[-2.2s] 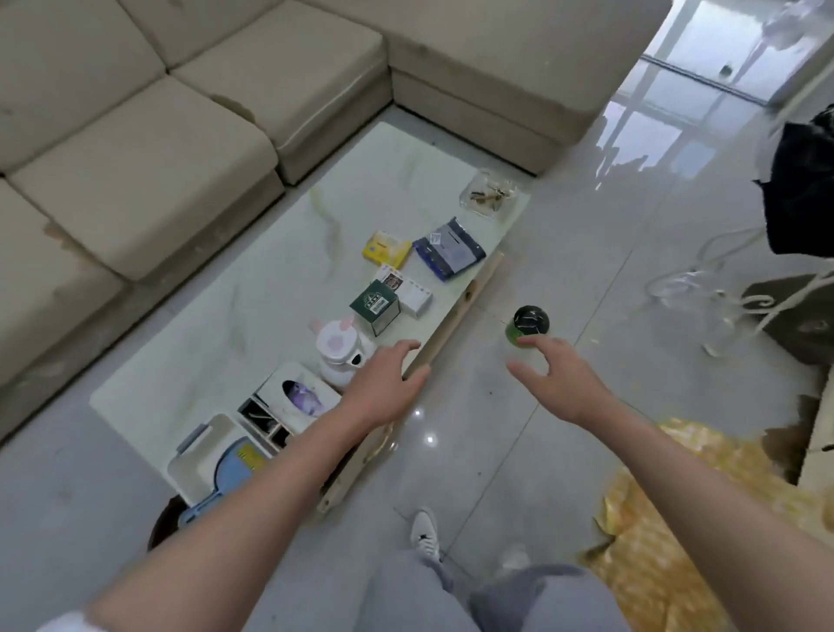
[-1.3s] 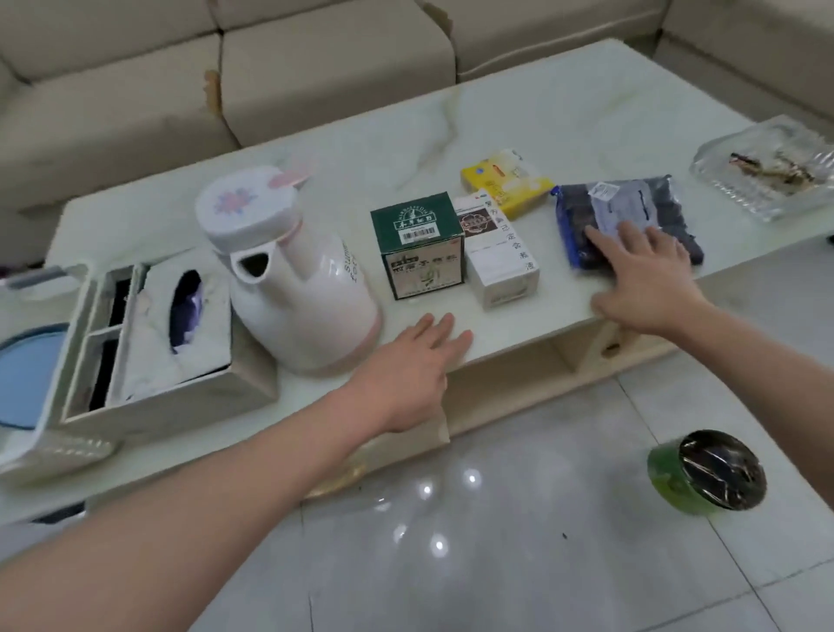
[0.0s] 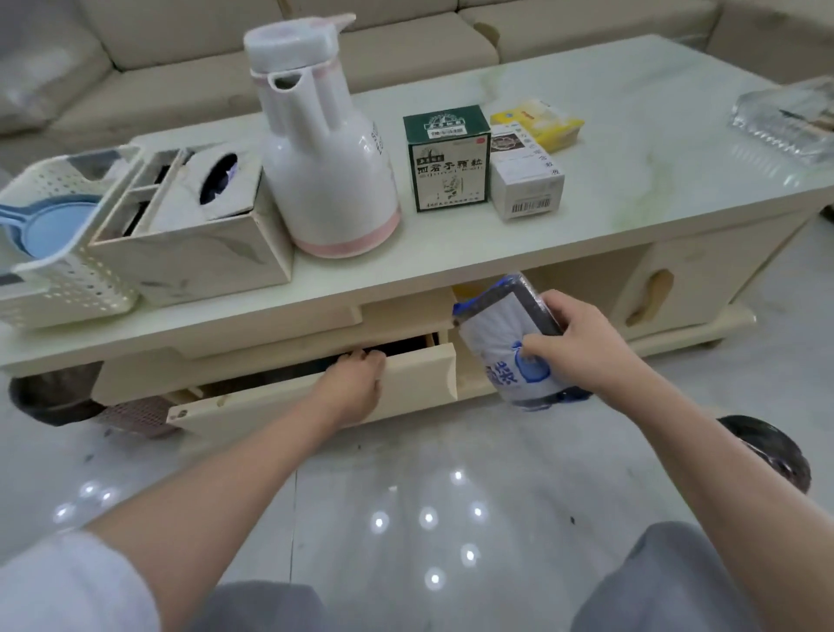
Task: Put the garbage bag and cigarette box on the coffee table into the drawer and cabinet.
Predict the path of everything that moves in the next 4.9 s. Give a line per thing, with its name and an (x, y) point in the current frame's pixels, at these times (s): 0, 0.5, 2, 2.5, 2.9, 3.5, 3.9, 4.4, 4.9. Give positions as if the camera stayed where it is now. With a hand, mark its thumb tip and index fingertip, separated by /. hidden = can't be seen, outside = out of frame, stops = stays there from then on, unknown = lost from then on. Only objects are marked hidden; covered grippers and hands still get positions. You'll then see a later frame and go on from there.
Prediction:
blue and black garbage bag pack: (516, 344) (456, 360) hidden hidden hidden hidden hidden hidden hidden
cream drawer with wooden handle: (319, 404) (344, 477) (344, 394) (352, 373) (385, 367) stops
green and white box: (447, 159) (447, 159) (447, 159) (447, 159) (447, 159) (472, 185) (555, 262) (534, 369) (511, 332)
long white box with brown emblem: (523, 171) (523, 171) (523, 171) (523, 171) (521, 151) (526, 154) (579, 191) (650, 332) (562, 315)
left hand: (374, 379)/(377, 361) (390, 428)/(391, 424) (401, 328)/(411, 318) (399, 337)/(412, 319) (512, 239)/(514, 233) (470, 193)/(476, 122) (538, 273)/(581, 179) (534, 379)/(528, 329) (506, 344)/(497, 304)
right hand: (528, 349)/(524, 329) (483, 345)/(478, 339) (420, 361)/(431, 300) (450, 319)/(453, 315) (499, 205)/(533, 158) (536, 184)/(561, 148) (606, 219)/(626, 187) (693, 341)/(701, 335) (570, 346)/(572, 325)

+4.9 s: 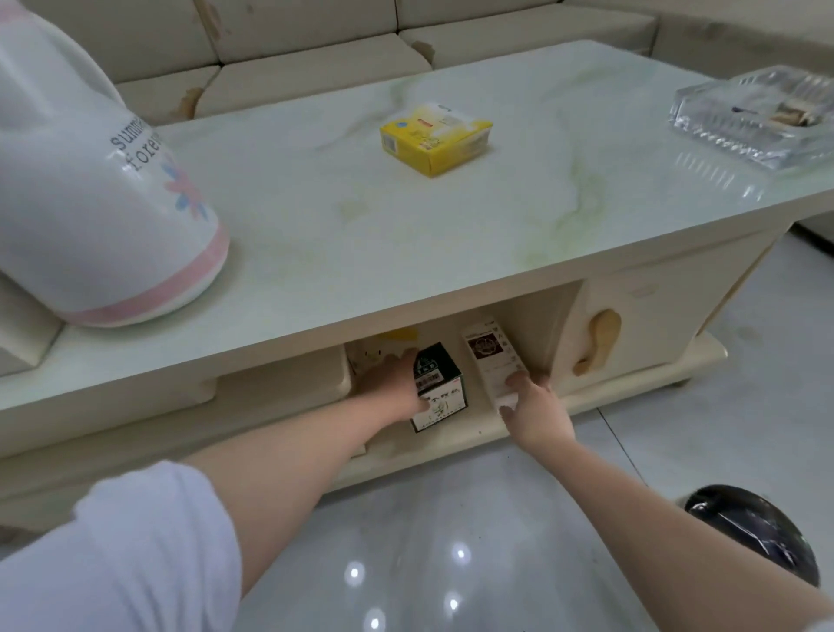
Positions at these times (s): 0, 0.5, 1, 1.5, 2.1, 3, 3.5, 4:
green and white box: (437, 387) (464, 370) (463, 389) stops
small yellow box: (435, 138) (435, 138) (456, 130) (486, 207) (480, 379) (461, 356) stops
cream cabinet door with wooden handle: (648, 317) (648, 317) (648, 317) (648, 317) (648, 317) (648, 317) (673, 328) (780, 377)
left hand: (428, 405)/(419, 353) (465, 401)/(461, 335) (478, 172)/(434, 93) (496, 251)/(448, 172) (477, 444)/(460, 324) (622, 276)/(646, 207) (619, 248)/(654, 209) (619, 260)/(650, 208)
right hand: (506, 403)/(510, 375) (571, 315)/(578, 310) (520, 212)/(538, 178) (566, 201)/(554, 216) (586, 221)/(562, 221) (661, 341)/(687, 312) (598, 366)/(646, 369) (767, 439)/(797, 431)

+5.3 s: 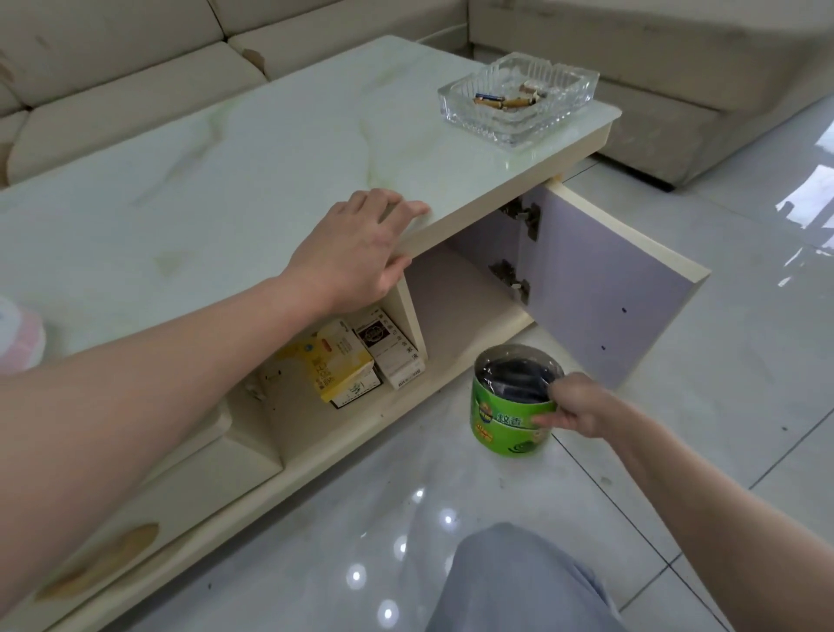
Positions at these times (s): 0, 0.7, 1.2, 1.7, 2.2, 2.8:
cream cabinet door with wooden handle: (610, 280) (610, 280) (610, 280) (599, 285) (507, 264) (477, 276)
green can with black lid: (513, 400) (477, 317) (452, 289) (460, 293) hidden hidden
left hand: (407, 256)/(419, 206) (405, 254)/(420, 204) (406, 253)/(421, 204) (413, 266)/(422, 207) (414, 238)/(422, 205) (413, 233)/(420, 205)
right hand: (543, 399)/(535, 394) (493, 320)/(508, 295) (473, 283)/(491, 262) (631, 271)/(661, 226) (440, 303)/(477, 248) (418, 319)/(446, 250)

